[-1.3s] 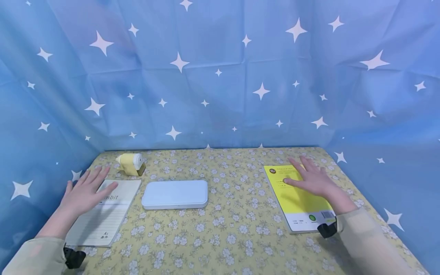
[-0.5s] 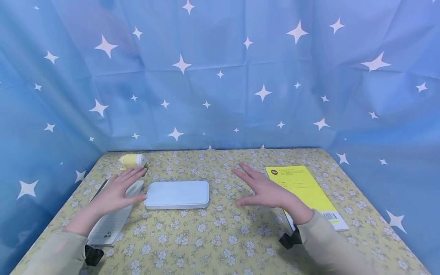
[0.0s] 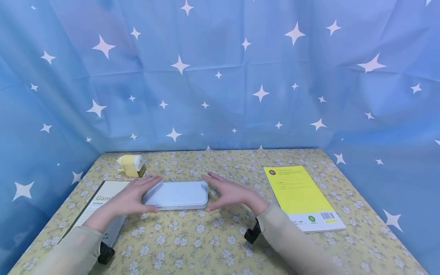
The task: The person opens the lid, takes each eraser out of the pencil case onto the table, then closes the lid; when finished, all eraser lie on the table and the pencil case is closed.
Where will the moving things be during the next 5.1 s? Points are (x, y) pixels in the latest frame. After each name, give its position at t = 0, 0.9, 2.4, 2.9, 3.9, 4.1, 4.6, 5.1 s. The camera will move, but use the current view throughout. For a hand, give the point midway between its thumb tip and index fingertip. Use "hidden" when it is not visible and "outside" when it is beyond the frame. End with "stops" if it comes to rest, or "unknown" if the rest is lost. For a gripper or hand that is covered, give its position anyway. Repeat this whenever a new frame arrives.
left hand: (165, 193) (174, 195) (174, 195) (168, 178) (156, 175) (157, 178) (160, 185) (160, 187)
right hand: (209, 192) (198, 195) (199, 193) (199, 184) (210, 168) (210, 169) (211, 172) (211, 173)

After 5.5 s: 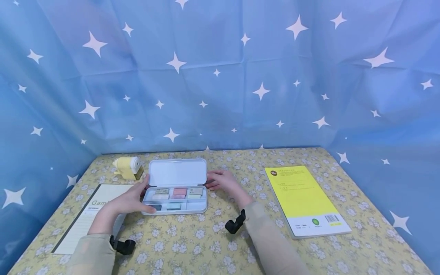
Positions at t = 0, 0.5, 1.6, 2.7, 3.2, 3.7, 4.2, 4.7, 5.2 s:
pale green eraser: (195, 196) (195, 196) (195, 196) (194, 197) (194, 197) (193, 195) (196, 189) (210, 182) (218, 178)
right hand: (213, 174) (211, 177) (198, 194) (200, 195) (200, 196) (199, 195) (201, 188) (214, 181) (224, 179)

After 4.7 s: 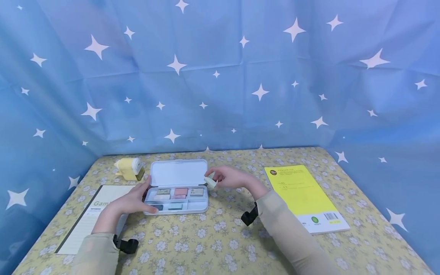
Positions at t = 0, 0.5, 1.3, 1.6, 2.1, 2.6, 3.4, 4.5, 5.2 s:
pale green eraser: (210, 182) (219, 177) (228, 176) (227, 180) (227, 185) (227, 187) stops
right hand: (215, 181) (224, 178) (232, 180) (232, 182) (232, 186) (231, 189) (220, 182) (202, 192) (201, 192)

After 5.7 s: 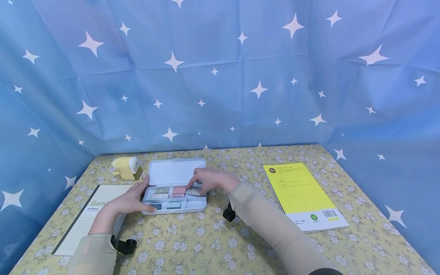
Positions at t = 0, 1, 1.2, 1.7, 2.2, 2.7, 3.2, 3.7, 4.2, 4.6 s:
gray eraser: (194, 192) (196, 189) (200, 187) (213, 182) (230, 175) (236, 178) (236, 181) (235, 183) stops
right hand: (200, 192) (200, 189) (204, 187) (216, 182) (234, 177) (240, 179) (240, 183) (238, 186) stops

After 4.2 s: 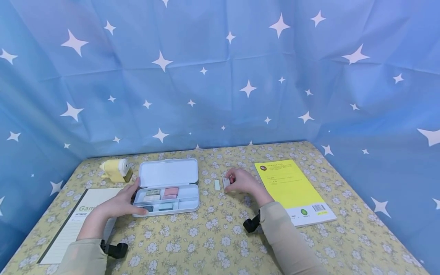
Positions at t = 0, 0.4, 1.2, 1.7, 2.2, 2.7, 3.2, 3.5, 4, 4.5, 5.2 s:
right hand: (230, 186) (230, 186) (228, 176) (200, 177) (181, 183) (175, 189) (175, 192) stops

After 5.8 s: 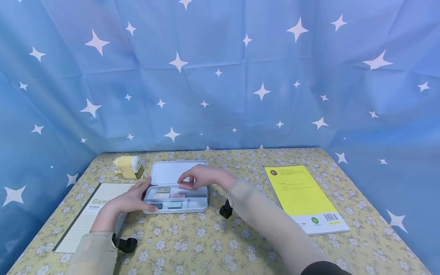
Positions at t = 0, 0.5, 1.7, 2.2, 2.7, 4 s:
pink eraser: (186, 186) (201, 182) (235, 177) (245, 176) (248, 179) (248, 185)
right hand: (189, 187) (201, 183) (238, 179) (248, 179) (252, 181) (251, 187)

